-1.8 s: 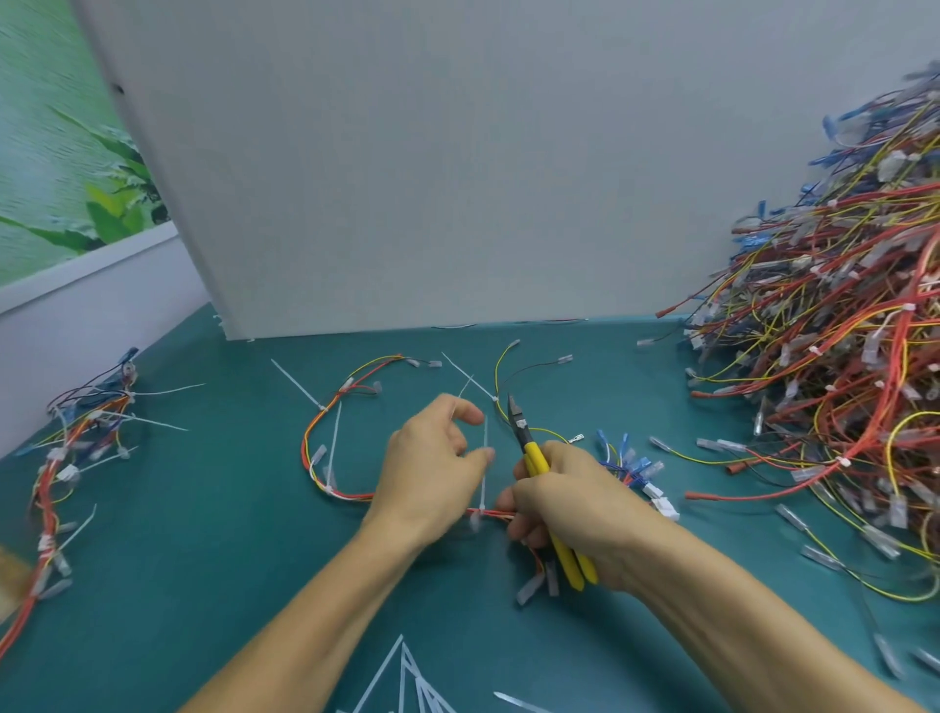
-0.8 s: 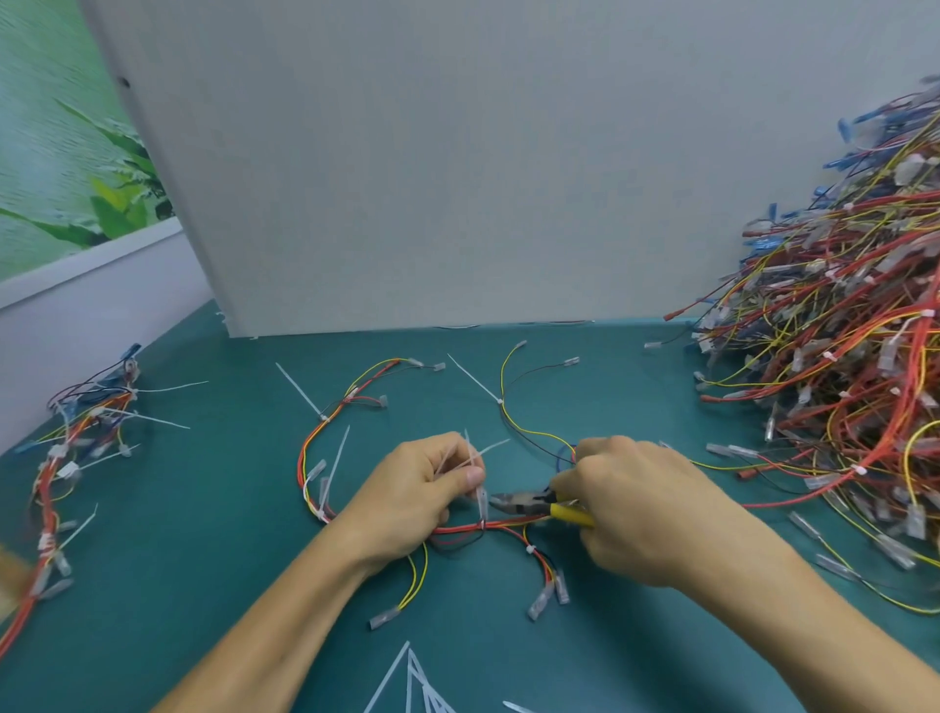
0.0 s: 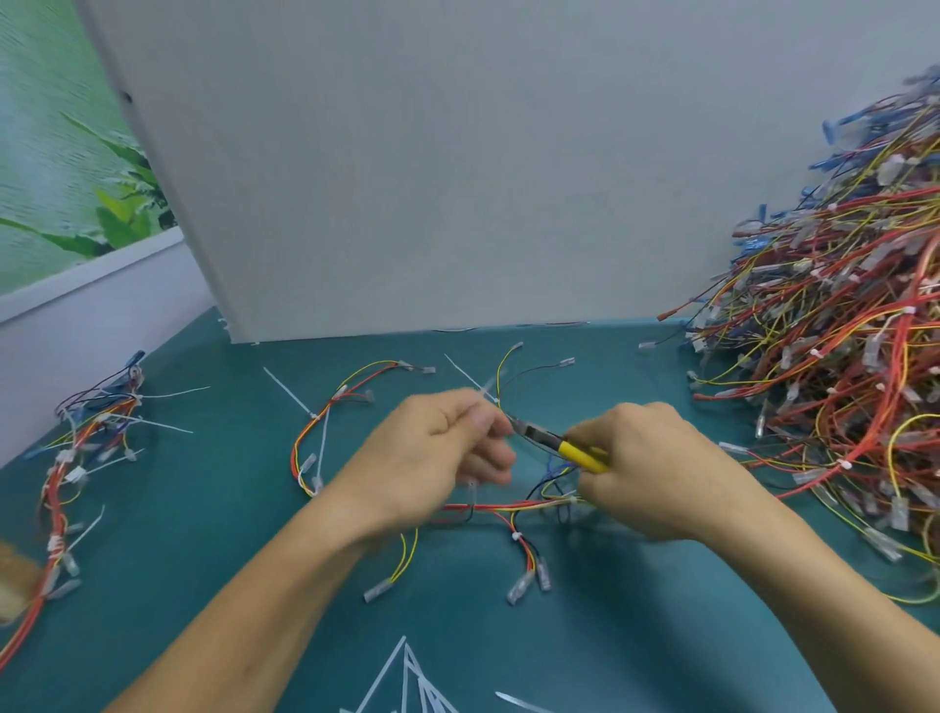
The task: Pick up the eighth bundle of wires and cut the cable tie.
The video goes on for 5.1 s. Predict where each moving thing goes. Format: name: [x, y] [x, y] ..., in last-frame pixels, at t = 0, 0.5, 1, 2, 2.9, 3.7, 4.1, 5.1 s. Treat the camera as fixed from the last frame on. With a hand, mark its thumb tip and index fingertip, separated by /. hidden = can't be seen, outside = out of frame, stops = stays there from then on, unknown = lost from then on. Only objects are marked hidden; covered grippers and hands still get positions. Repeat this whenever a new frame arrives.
yellow-handled wire cutters: [582, 454] [546, 501] [541, 518] [532, 509] [534, 515] [594, 494] [575, 488] [535, 519]
red and yellow wire bundle: [452, 507] [440, 517] [445, 519] [442, 519] [448, 520] [458, 526] [457, 525] [449, 524]
bunch of white cable tie tails: [483, 397] [418, 456] [428, 459] [430, 462] [441, 465] [382, 422] [403, 424] [425, 477]
left hand: [482, 405]/[505, 439] [458, 510]/[449, 482] [465, 485]/[464, 500] [467, 483]/[466, 499] [476, 486]/[477, 502] [406, 423]/[428, 421] [449, 463]/[447, 435] [464, 480]/[468, 496]
right hand: [585, 466]/[600, 477] [564, 504]/[565, 509] [561, 505]/[552, 506] [559, 499]/[551, 508] [529, 528]/[530, 507] [581, 525]/[624, 507] [574, 502]/[584, 488] [542, 513]/[558, 514]

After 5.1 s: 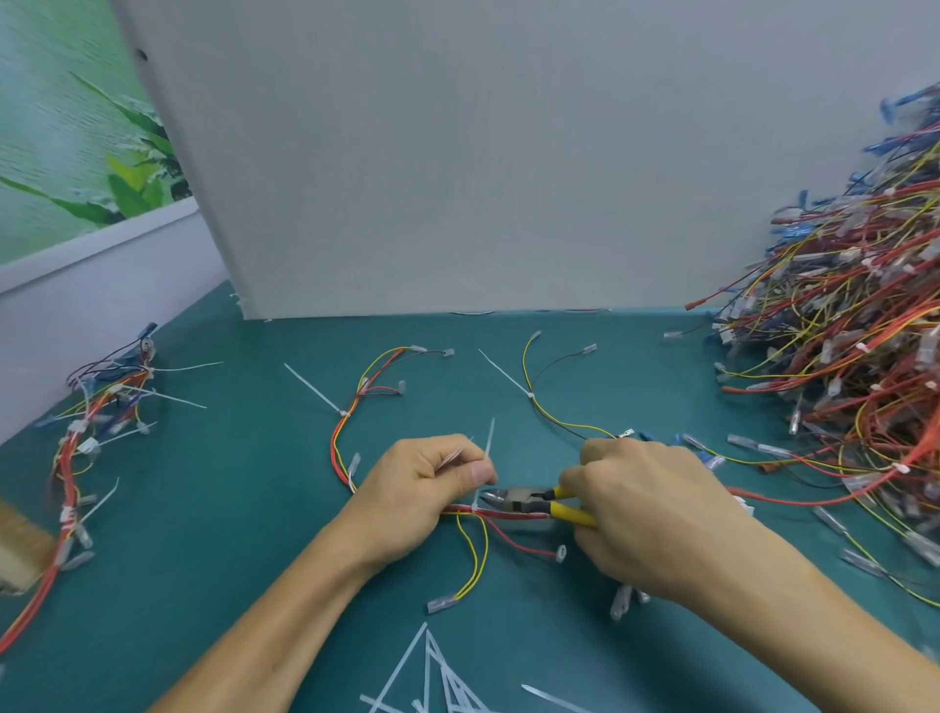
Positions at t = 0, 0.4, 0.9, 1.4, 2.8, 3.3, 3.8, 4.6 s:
yellow-handled wire cutters: [561, 509] [548, 515] [547, 516] [546, 521] [548, 507] [490, 529] [468, 526] [459, 528]
red and yellow wire bundle: [473, 510] [473, 511] [474, 510] [476, 514] [486, 517] [486, 531] stops
bunch of white cable tie tails: [448, 462] [450, 462] [449, 458] [453, 465] [358, 400] [379, 473] [379, 466] [380, 465]
left hand: [490, 466]/[493, 483] [491, 465]/[494, 485] [488, 464]/[491, 479] [492, 470]/[492, 483] [370, 399]/[392, 425] [396, 474]/[400, 492] [401, 467]/[393, 489] [402, 466]/[394, 488]
right hand: [569, 503]/[586, 504] [559, 505]/[560, 501] [556, 505]/[565, 502] [551, 521]/[564, 506] [556, 521]/[557, 497] [500, 524]/[524, 514] [481, 521]/[489, 516] [476, 527]/[490, 520]

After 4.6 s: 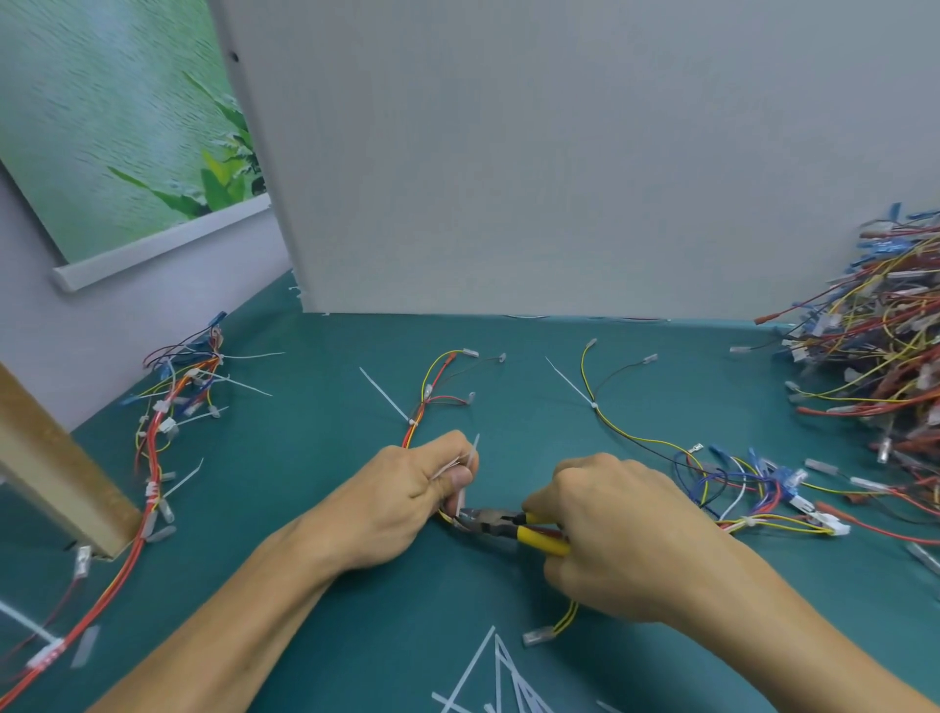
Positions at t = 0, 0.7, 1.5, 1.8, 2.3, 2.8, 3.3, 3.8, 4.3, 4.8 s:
yellow-handled wire cutters: [529, 534] [522, 545] [524, 547] [525, 552] [585, 533] [596, 526] [543, 475] [522, 480] [544, 476] [518, 494]
red and yellow wire bundle: [552, 538] [556, 546] [555, 548] [554, 553] [577, 537] [593, 522] [673, 495] [676, 492] [680, 494] [687, 490]
bunch of white cable tie tails: [448, 465] [452, 470] [450, 470] [422, 424] [238, 395] [349, 475] [454, 516] [445, 514] [452, 516] [439, 504]
left hand: [469, 467]/[462, 488] [468, 473]/[461, 493] [465, 470]/[459, 494] [428, 434]/[436, 452] [280, 417]/[282, 395] [371, 506]/[394, 480] [485, 544]/[480, 542] [462, 562]/[481, 543] [478, 543]/[497, 526] [474, 507]/[471, 510]
right hand: [546, 534]/[561, 528] [548, 537]/[544, 535] [547, 538]/[539, 527] [546, 542]/[541, 534] [585, 528]/[568, 526] [585, 544]/[572, 507] [497, 509]/[513, 481] [482, 499]/[495, 478] [495, 493]/[511, 472] [483, 545]/[508, 509]

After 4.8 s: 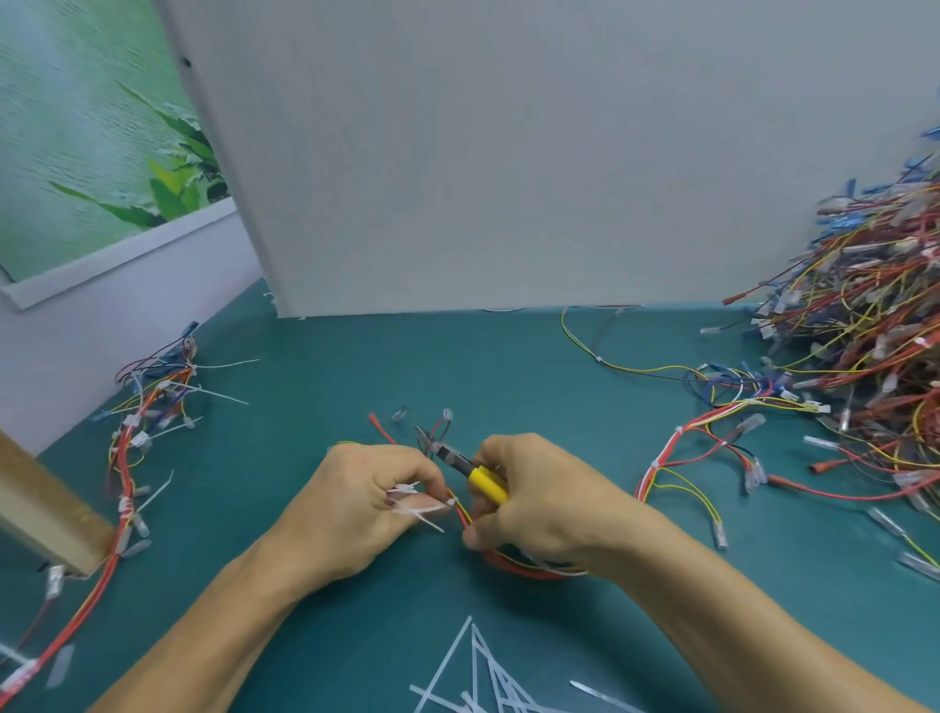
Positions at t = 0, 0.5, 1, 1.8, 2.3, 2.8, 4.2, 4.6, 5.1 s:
yellow-handled wire cutters: [491, 485] [501, 477] [519, 475] [515, 470] [515, 477] [518, 467] [553, 481] [534, 471] [525, 469]
red and yellow wire bundle: [652, 470] [659, 471] [656, 473] [653, 475] [658, 476] [657, 459] [637, 525] [640, 511] [642, 500]
bunch of white cable tie tails: [411, 500] [420, 498] [420, 489] [449, 543] [442, 552] [419, 483] [416, 450] stops
left hand: [446, 501]/[443, 503] [460, 508]/[444, 496] [458, 481]/[467, 488] [489, 527]/[476, 537] [483, 509]/[473, 513] [451, 486]/[454, 490] [448, 454]/[449, 476] stops
right hand: [458, 537]/[481, 500] [471, 516]/[491, 488] [462, 494]/[485, 475] [474, 491]/[481, 467] [477, 499]/[484, 479] [467, 492]/[481, 480] [574, 481]/[558, 510] [550, 471]/[527, 492] [541, 476]/[540, 486]

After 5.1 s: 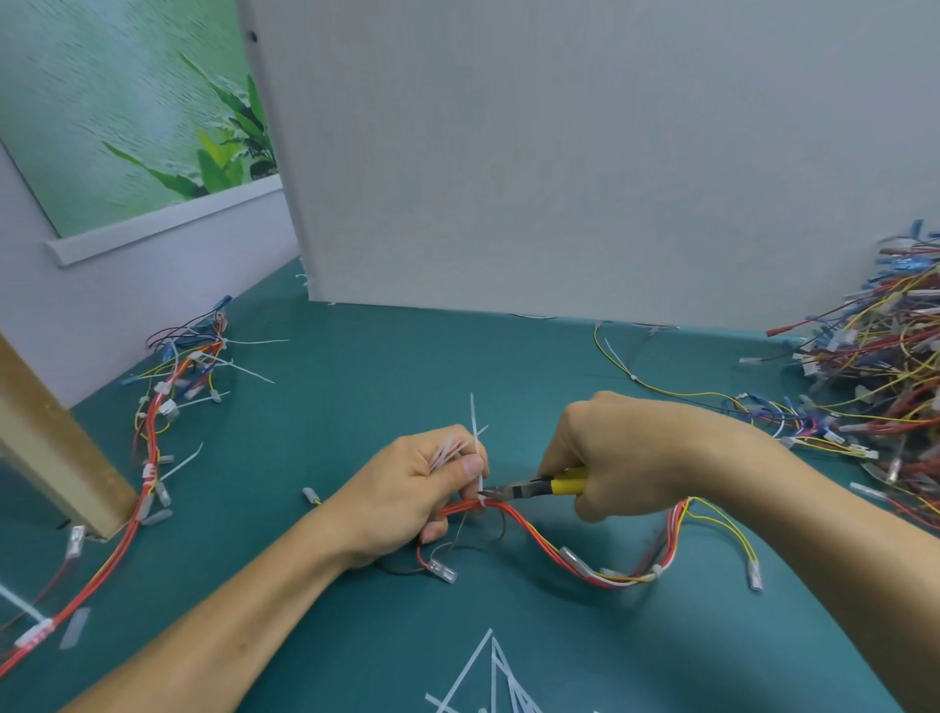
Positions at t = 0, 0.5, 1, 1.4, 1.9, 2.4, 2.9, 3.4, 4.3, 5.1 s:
yellow-handled wire cutters: [561, 484] [555, 482] [556, 489] [686, 493] [655, 376] [636, 386] [637, 451] [665, 427] [679, 466] [666, 470]
red and yellow wire bundle: [671, 529] [673, 528] [671, 534] [607, 478] [608, 512] [614, 513] [601, 564] [603, 565] [597, 549] [603, 549]
bunch of white cable tie tails: [451, 450] [451, 451] [449, 449] [390, 413] [381, 379] [406, 385] [555, 474] [553, 455] [544, 445] [553, 447]
left hand: [483, 460]/[482, 486] [484, 462]/[480, 486] [480, 455]/[475, 483] [386, 417]/[374, 436] [392, 390]/[411, 393] [428, 390]/[444, 405] [556, 449]/[581, 419] [574, 450]/[582, 468] [570, 437]/[570, 464] [583, 438]/[578, 461]
right hand: [575, 492]/[577, 504] [571, 482]/[587, 477] [568, 486]/[587, 493] [687, 496]/[672, 489] [653, 377]/[648, 366] [629, 379]/[626, 365] [611, 450]/[611, 438] [618, 416]/[607, 411] [684, 457]/[629, 426] [680, 463]/[627, 440]

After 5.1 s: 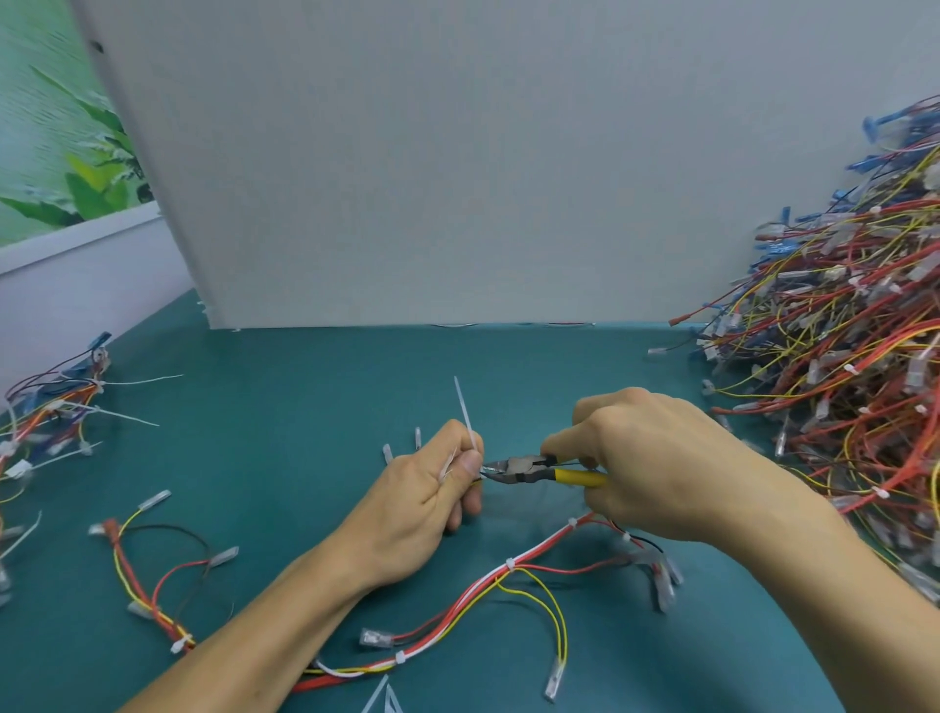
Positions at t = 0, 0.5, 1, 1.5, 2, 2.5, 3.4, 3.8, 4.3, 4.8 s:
yellow-handled wire cutters: [566, 473] [562, 477] [561, 479] [559, 487] [636, 438] [661, 479] [633, 500] [697, 370] [690, 381] [674, 366]
red and yellow wire bundle: [510, 565] [509, 565] [509, 564] [508, 564] [538, 566] [517, 579] [513, 516] [543, 392] [547, 396] [539, 406]
bunch of white cable tie tails: [446, 465] [449, 465] [449, 465] [441, 464] [558, 624] outside hidden hidden hidden hidden
left hand: [480, 451]/[477, 476] [482, 452]/[479, 479] [482, 458]/[480, 480] [476, 449]/[477, 473] [548, 626]/[493, 627] [532, 658]/[507, 658] [266, 467]/[254, 500] [303, 337]/[307, 331] [331, 361]/[332, 357] [372, 381]/[325, 339]
right hand: [578, 464]/[527, 447] [582, 469]/[550, 466] [577, 472]/[555, 470] [582, 489]/[601, 489] [624, 447]/[645, 457] [627, 475]/[654, 482] [608, 463]/[626, 480] [647, 314]/[656, 331] [647, 328]/[660, 324] [627, 318]/[631, 313]

